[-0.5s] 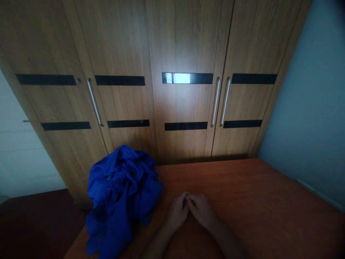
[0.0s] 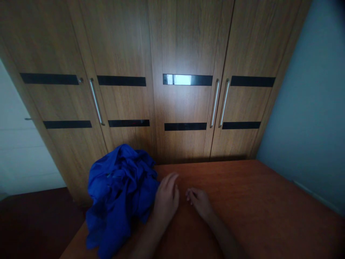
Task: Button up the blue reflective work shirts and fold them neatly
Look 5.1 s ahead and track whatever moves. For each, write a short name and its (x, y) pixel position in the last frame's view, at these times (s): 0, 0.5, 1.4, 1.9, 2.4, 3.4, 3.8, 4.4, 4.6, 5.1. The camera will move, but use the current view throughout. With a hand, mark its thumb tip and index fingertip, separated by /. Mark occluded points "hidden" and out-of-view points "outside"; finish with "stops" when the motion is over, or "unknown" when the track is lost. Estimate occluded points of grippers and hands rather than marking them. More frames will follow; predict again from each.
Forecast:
blue reflective work shirt: (124, 191) (126, 190) (127, 166) (195, 196) (192, 212) (205, 206) (207, 190) (199, 214) (198, 216) (194, 213)
left hand: (175, 187)/(179, 175) (148, 166)/(129, 156) (113, 156)/(100, 143) (187, 186)/(178, 168) (175, 182)/(174, 173) (150, 130)/(151, 129) (172, 102)/(170, 91) (157, 212)/(172, 199) (161, 220)/(173, 207) (159, 198)/(158, 200)
right hand: (189, 189)/(186, 197) (188, 189)/(186, 197) (190, 188)/(186, 195) (220, 172)/(211, 166) (213, 189)/(210, 184) (253, 163)/(245, 162) unknown

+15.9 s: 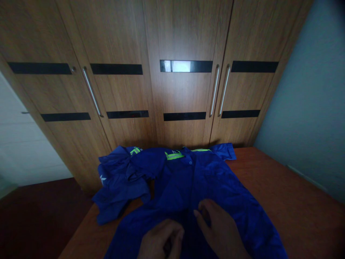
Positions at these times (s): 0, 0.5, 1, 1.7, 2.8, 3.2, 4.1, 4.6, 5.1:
blue reflective work shirt: (194, 205) (195, 205) (196, 205) (203, 204) (198, 200) stops
right hand: (198, 211)/(198, 214) (203, 199)/(198, 186) (213, 204)/(212, 199) (216, 198)/(211, 191) (207, 187)/(205, 183) (207, 192)/(209, 202) (203, 192)/(200, 191) (204, 200)/(197, 197) (201, 204)/(195, 200)

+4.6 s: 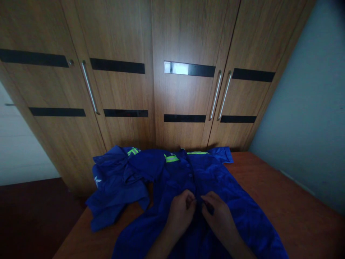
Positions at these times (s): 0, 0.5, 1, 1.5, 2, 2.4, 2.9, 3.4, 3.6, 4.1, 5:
left hand: (194, 202)/(196, 203) (194, 201)/(198, 203) (195, 201)/(199, 203) (194, 201)/(198, 204) (193, 202)/(199, 203) (196, 196)/(194, 201) (193, 200)/(194, 197) (195, 194)/(192, 200) (192, 191)/(190, 199) (190, 194)/(188, 197) (189, 198)/(188, 198)
right hand: (205, 205)/(197, 201) (202, 209)/(196, 204) (204, 202)/(195, 203) (203, 201)/(195, 202) (203, 201)/(199, 204) (199, 203)/(197, 207) (202, 202)/(197, 201) (198, 199)/(196, 204) (199, 200)/(196, 203) (198, 197)/(193, 198) (196, 195)/(194, 200)

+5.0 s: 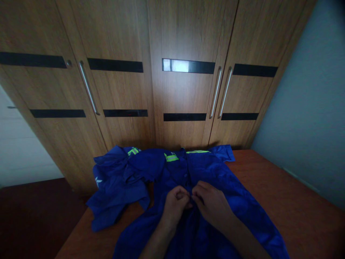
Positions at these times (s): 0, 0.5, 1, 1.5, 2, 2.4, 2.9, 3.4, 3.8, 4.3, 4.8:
left hand: (190, 197)/(188, 198) (196, 203)/(192, 198) (195, 203)/(191, 192) (195, 204)/(192, 196) (192, 200)/(192, 197) (189, 203)/(187, 210) (190, 206)/(187, 213) (185, 199)/(186, 207) (185, 180)/(189, 180) (187, 186)/(189, 184) (186, 178)/(186, 179)
right hand: (197, 195)/(194, 199) (199, 193)/(198, 198) (206, 196)/(200, 187) (199, 191)/(197, 194) (198, 191)/(197, 197) (205, 254)/(200, 253) (212, 252)/(206, 257) unknown

